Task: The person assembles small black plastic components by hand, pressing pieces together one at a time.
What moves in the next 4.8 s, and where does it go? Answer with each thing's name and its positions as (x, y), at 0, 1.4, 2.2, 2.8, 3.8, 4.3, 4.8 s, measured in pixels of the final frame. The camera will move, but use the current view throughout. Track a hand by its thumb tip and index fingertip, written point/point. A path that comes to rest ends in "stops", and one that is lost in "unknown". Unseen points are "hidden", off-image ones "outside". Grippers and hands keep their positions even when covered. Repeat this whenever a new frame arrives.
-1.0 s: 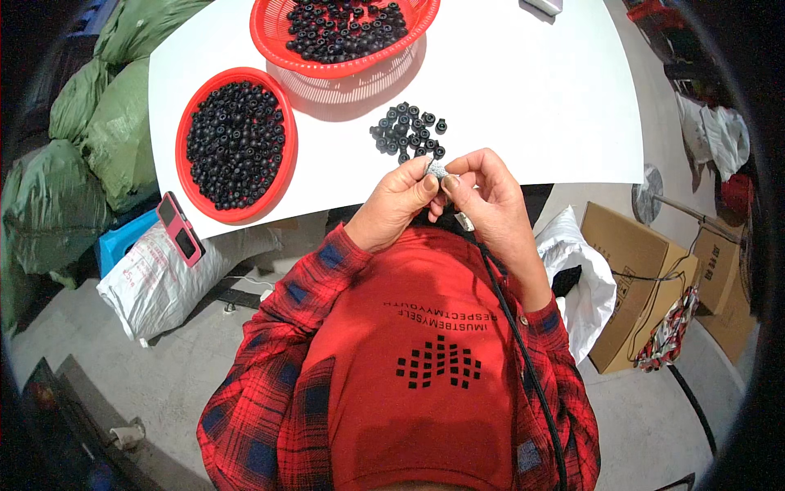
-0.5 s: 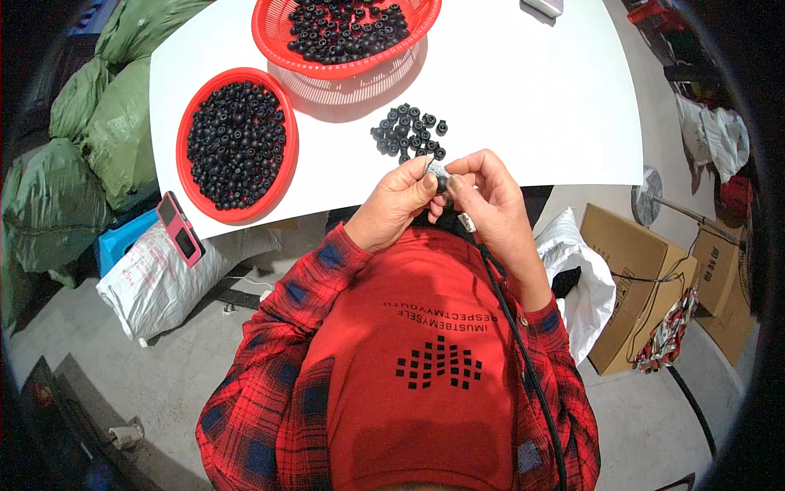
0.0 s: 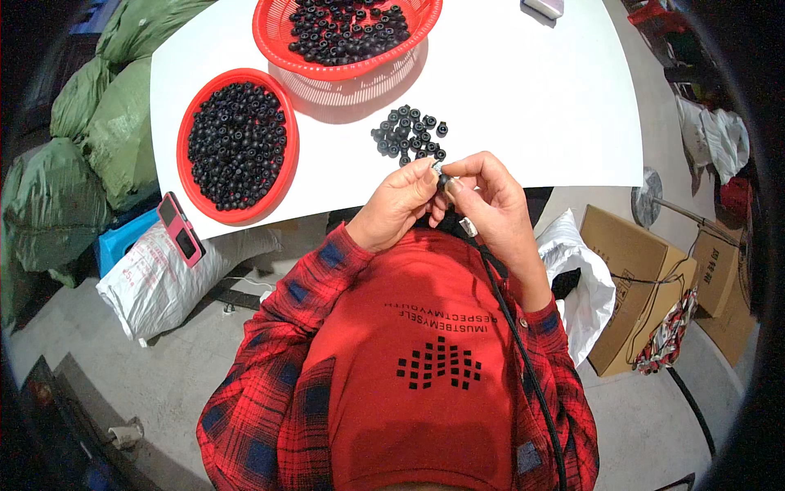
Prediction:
left hand: (429, 170)/(449, 176) (437, 174)/(439, 164) (432, 168)/(439, 164) (435, 176)/(444, 159) (425, 164)/(443, 169) stops

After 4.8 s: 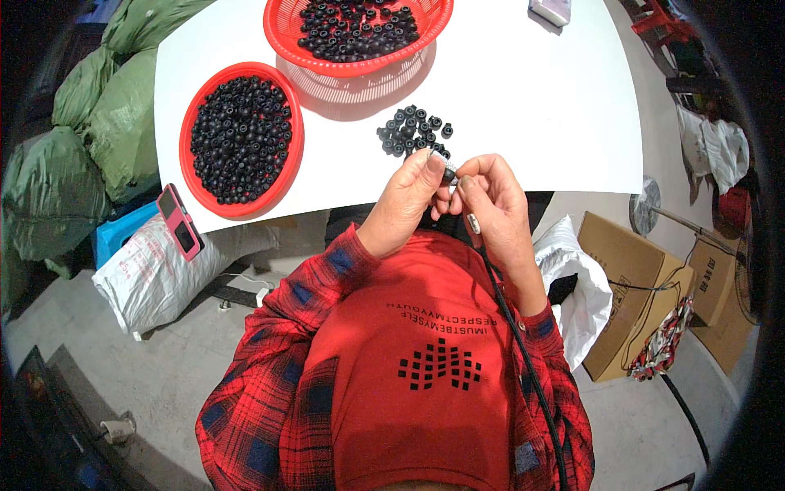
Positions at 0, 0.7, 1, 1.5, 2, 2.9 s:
left hand: (434, 156)/(452, 173) (435, 156)/(443, 180) (437, 154)/(444, 184) (436, 163)/(451, 187) (439, 176)/(451, 177) (439, 179)/(454, 169)
right hand: (464, 177)/(461, 174) (459, 185)/(458, 180) (450, 191)/(458, 177) (453, 190)/(465, 174) (481, 164)/(481, 150) (473, 164)/(474, 152)

